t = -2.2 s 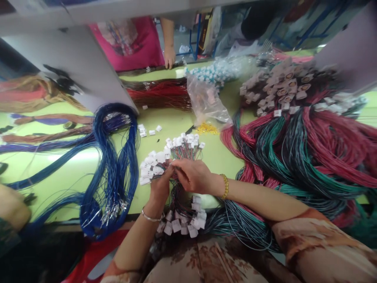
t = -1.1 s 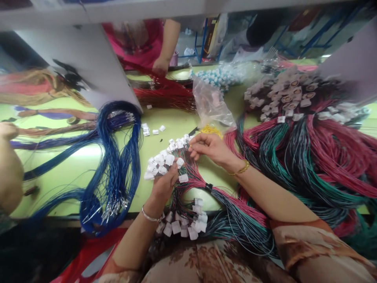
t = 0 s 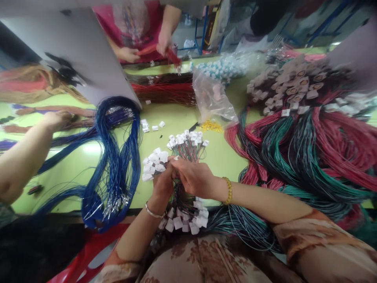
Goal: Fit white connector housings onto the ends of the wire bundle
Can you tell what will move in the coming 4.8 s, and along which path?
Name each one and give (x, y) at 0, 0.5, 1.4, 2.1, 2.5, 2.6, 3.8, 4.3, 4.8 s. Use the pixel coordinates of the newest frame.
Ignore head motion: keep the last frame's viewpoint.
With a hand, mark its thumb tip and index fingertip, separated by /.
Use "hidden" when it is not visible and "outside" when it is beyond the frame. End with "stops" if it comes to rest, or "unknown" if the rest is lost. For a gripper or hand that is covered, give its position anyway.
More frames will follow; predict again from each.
wire bundle with white connectors: (157, 163) (160, 163) (161, 164) (158, 162) (160, 162) (160, 162) (159, 162) (156, 161) (174, 167)
left hand: (178, 161)/(172, 171) (179, 160)/(175, 165) (178, 160)/(179, 157) (175, 159)/(176, 160) (176, 160)/(177, 162) (176, 160)/(177, 162) (175, 160)/(172, 162) (168, 155)/(172, 157) (188, 168)/(186, 175)
right hand: (180, 177)/(166, 167) (207, 132)/(204, 133) (208, 131)/(206, 132) (191, 141)/(190, 141) (184, 157)/(180, 162) (184, 157)/(182, 161) (174, 176)/(171, 156) (183, 182)/(180, 179) (198, 166)/(197, 169)

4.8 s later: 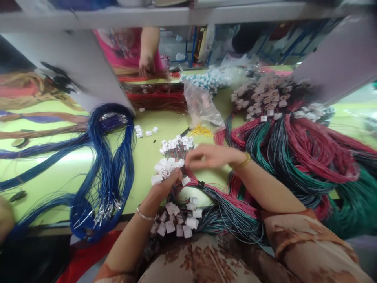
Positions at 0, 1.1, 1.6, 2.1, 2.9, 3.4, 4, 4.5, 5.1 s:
wire bundle with white connectors: (167, 169) (157, 168) (155, 168) hidden hidden (154, 169) stops
left hand: (181, 169)/(178, 176) (174, 165)/(172, 161) (174, 166)/(172, 159) unknown
right hand: (189, 167)/(189, 170) (178, 153)/(178, 153) (179, 158)/(175, 161) (180, 160)/(179, 159) (178, 159)/(183, 152) (178, 160)/(183, 156) stops

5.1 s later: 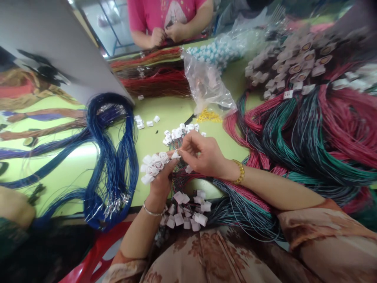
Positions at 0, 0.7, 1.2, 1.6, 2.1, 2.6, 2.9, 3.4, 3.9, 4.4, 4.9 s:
right hand: (181, 153)/(188, 152) (180, 149)/(179, 149) (183, 149)/(182, 154) (185, 151)/(187, 150) (186, 152)/(188, 154) (181, 167)/(168, 157) (201, 124)/(197, 125) (203, 121)/(205, 124) (190, 126)/(189, 124) (182, 141)/(181, 139) (180, 150)/(173, 155)

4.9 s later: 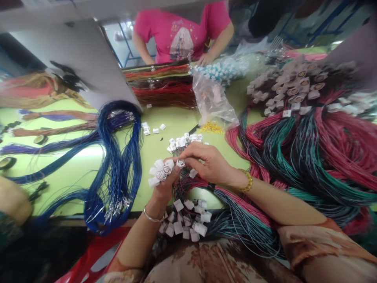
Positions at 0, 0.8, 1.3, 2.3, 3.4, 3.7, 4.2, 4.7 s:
right hand: (186, 158)/(179, 161) (189, 165)/(179, 167) (203, 137)/(197, 137) (208, 129)/(209, 131) (190, 160)/(190, 164) (189, 161)/(189, 167) (181, 173)/(172, 165) (189, 224)/(186, 223)

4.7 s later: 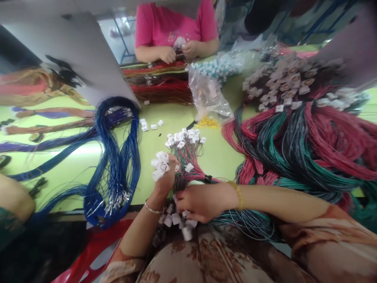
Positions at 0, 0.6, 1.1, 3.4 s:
wire bundle with white connectors: (162, 165) (169, 169) (162, 166) (160, 164)
left hand: (175, 157)/(176, 165) (191, 183)/(189, 167) (179, 159)/(180, 169) (172, 152)/(170, 163)
right hand: (187, 213)/(185, 212) (216, 133)/(216, 132) (200, 141)/(199, 141) (177, 170)/(174, 165)

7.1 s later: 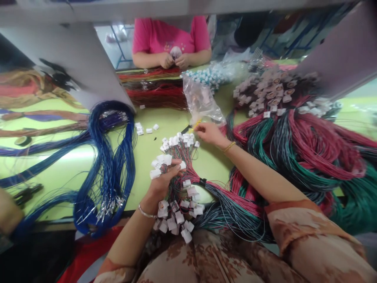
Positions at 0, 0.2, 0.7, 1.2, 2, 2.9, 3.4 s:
small yellow connector insert: hidden hidden hidden (185, 150) (181, 158) (177, 163) hidden
left hand: (182, 167)/(179, 164) (182, 166)/(180, 161) (180, 165)/(178, 160) (174, 160)/(174, 158) (175, 161)/(175, 159) (174, 161)/(175, 166) (174, 159)/(171, 166)
right hand: (198, 133)/(194, 133) (194, 131)/(187, 130) (192, 128)/(191, 129) (186, 150)/(185, 147) (182, 158)/(181, 155) (182, 163)/(178, 169) (176, 181)/(166, 176)

